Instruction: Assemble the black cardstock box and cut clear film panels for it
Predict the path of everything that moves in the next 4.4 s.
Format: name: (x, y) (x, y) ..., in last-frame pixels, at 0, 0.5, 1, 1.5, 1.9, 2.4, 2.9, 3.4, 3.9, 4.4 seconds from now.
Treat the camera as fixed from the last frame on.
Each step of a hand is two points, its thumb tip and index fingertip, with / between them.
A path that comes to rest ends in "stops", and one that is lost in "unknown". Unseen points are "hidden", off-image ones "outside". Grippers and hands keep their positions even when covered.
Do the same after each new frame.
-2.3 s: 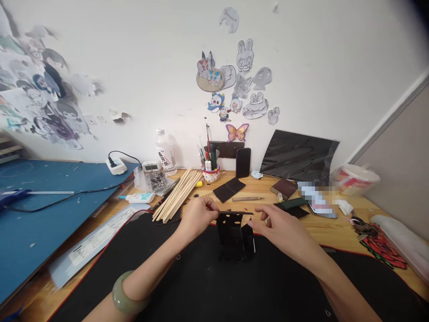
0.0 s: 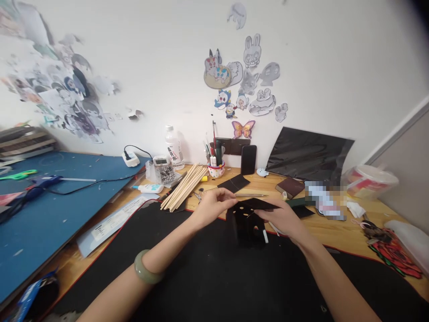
black cardstock box with cutouts: (250, 224) (257, 210) (257, 219) (249, 209) (239, 189) (239, 188) (241, 194) (252, 203) (246, 197) (242, 205)
left hand: (236, 201)/(234, 200) (256, 248)/(246, 187) (252, 240)/(251, 195) (252, 237)/(238, 187) (237, 203)/(220, 172) (230, 213)/(219, 178) (247, 230)/(220, 162) (253, 242)/(220, 170) (252, 227)/(231, 179) (249, 233)/(233, 191)
right hand: (255, 210)/(251, 208) (265, 197)/(260, 196) (265, 199)/(265, 199) (270, 195)/(267, 184) (280, 185)/(259, 181) (256, 227)/(263, 176) (260, 229)/(261, 177) (271, 237)/(258, 179) (253, 210)/(249, 193) (251, 218)/(248, 202)

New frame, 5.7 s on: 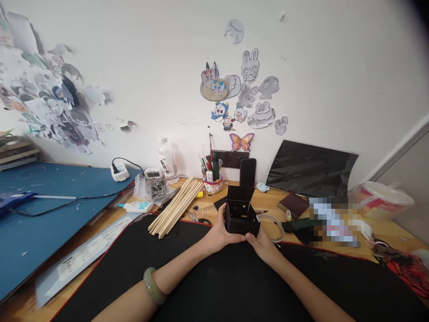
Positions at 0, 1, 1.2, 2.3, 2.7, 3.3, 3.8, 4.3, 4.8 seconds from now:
black cardstock box with cutouts: (241, 214) (243, 218) (243, 218) (241, 264) (244, 272) (245, 261) (247, 273) (247, 278) (250, 283)
left hand: (248, 238)/(231, 203) (249, 243)/(231, 204) (249, 244)/(232, 205) (236, 307)/(242, 291) (219, 249)/(220, 240) (231, 222)/(231, 221) (230, 246)/(234, 236) (230, 245)/(238, 243) (242, 252)/(246, 248)
right hand: (248, 233)/(241, 215) (248, 237)/(243, 213) (247, 238)/(243, 212) (260, 309)/(252, 295) (287, 264)/(279, 253) (270, 262)/(263, 251) (268, 256)/(259, 247) (266, 259)/(256, 248) (262, 269)/(255, 256)

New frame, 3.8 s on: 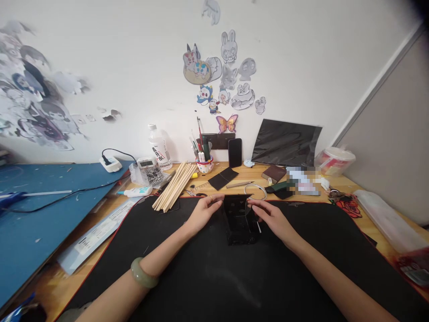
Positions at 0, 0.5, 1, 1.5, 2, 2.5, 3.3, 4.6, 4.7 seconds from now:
left hand: (225, 202)/(227, 197) (225, 201)/(231, 200) (234, 204)/(237, 202) (234, 206)/(238, 206) (232, 205)/(238, 203) (232, 205)/(238, 207) (230, 208)/(233, 204) (232, 206)/(238, 204) (230, 206)/(232, 203)
right hand: (253, 206)/(247, 202) (252, 208)/(245, 204) (249, 214)/(244, 209) (249, 214)/(241, 209) (250, 214)/(243, 203) (249, 213)/(241, 204) (252, 216)/(243, 207) (254, 216)/(246, 209) (258, 212)/(250, 208)

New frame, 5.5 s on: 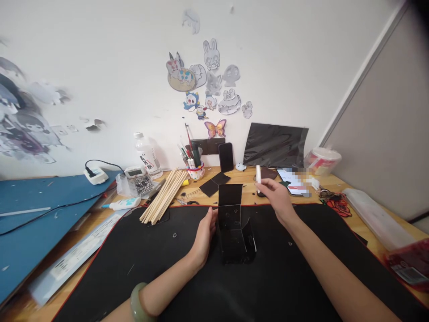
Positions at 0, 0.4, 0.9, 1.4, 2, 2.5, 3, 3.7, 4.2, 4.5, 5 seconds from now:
thin white tape roll: (259, 179) (263, 195) (251, 202) (249, 199) (246, 196) (244, 197) (248, 201) (251, 201) (253, 202) (252, 204) (259, 202)
left hand: (212, 208)/(227, 210) (234, 211)/(231, 203) (229, 201)/(232, 203) (232, 206)/(233, 205) (232, 207)/(232, 204) (232, 203)/(233, 203) (233, 206)/(232, 207) (233, 204)/(231, 203) (233, 205)/(230, 206) (233, 203)/(231, 202) (228, 201)/(226, 200)
right hand: (257, 185)/(256, 184) (248, 194)/(254, 196) (243, 198)/(246, 202) (237, 203)/(241, 204) (236, 203)/(238, 204) (235, 204)/(238, 206) (237, 204)/(238, 204) (240, 202)/(239, 201) (239, 203)/(239, 205) (237, 201)/(236, 204) (245, 192)/(246, 201)

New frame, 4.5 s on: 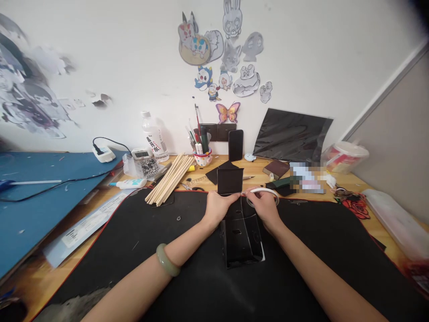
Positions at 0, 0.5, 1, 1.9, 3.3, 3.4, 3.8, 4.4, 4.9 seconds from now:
black cardstock box with cutouts: (241, 226) (241, 223) (238, 221) (240, 220) (252, 229) (252, 229) (252, 229) (253, 229) (255, 231)
thin white tape roll: (263, 196) (271, 195) (267, 187) (271, 190) stops
left hand: (242, 193)/(239, 192) (237, 191)/(234, 189) (234, 189)/(231, 191) (232, 195)/(229, 191) (245, 237)/(257, 234) (248, 235)/(258, 231) (247, 235)/(258, 232) (246, 236)/(263, 234) (243, 239)/(257, 229)
right hand: (246, 191)/(244, 194) (254, 183)/(254, 192) (255, 191)/(258, 198) (260, 206)/(264, 219) (276, 216)/(257, 212) (276, 215)/(257, 212) (278, 216)/(258, 214) (278, 217)/(258, 216) (277, 218)/(257, 218)

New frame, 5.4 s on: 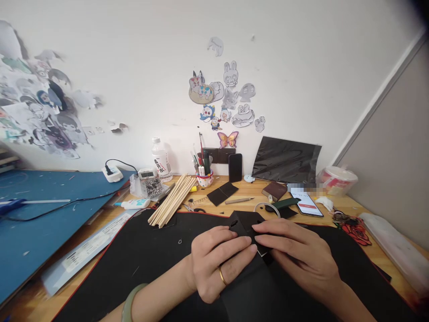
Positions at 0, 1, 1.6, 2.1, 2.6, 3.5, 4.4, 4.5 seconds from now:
black cardstock box with cutouts: (252, 256) (252, 261) (255, 271) (236, 249) (230, 255) (234, 252) stops
thin white tape roll: (267, 212) (267, 212) (267, 212) (267, 212) (267, 212) (263, 205) (249, 190) (263, 191)
left hand: (239, 265)/(253, 250) (239, 264)/(255, 250) (231, 272)/(252, 254) (240, 229)/(241, 231) (229, 220)/(230, 206) (230, 209)/(229, 204) (252, 204)/(253, 202) (251, 203)/(251, 202)
right hand: (273, 241)/(256, 243) (268, 250)/(257, 244) (272, 256)/(254, 244) (256, 225)/(254, 229) (247, 240)/(237, 229) (253, 208)/(252, 202) (252, 205)/(245, 187) (259, 198)/(258, 192)

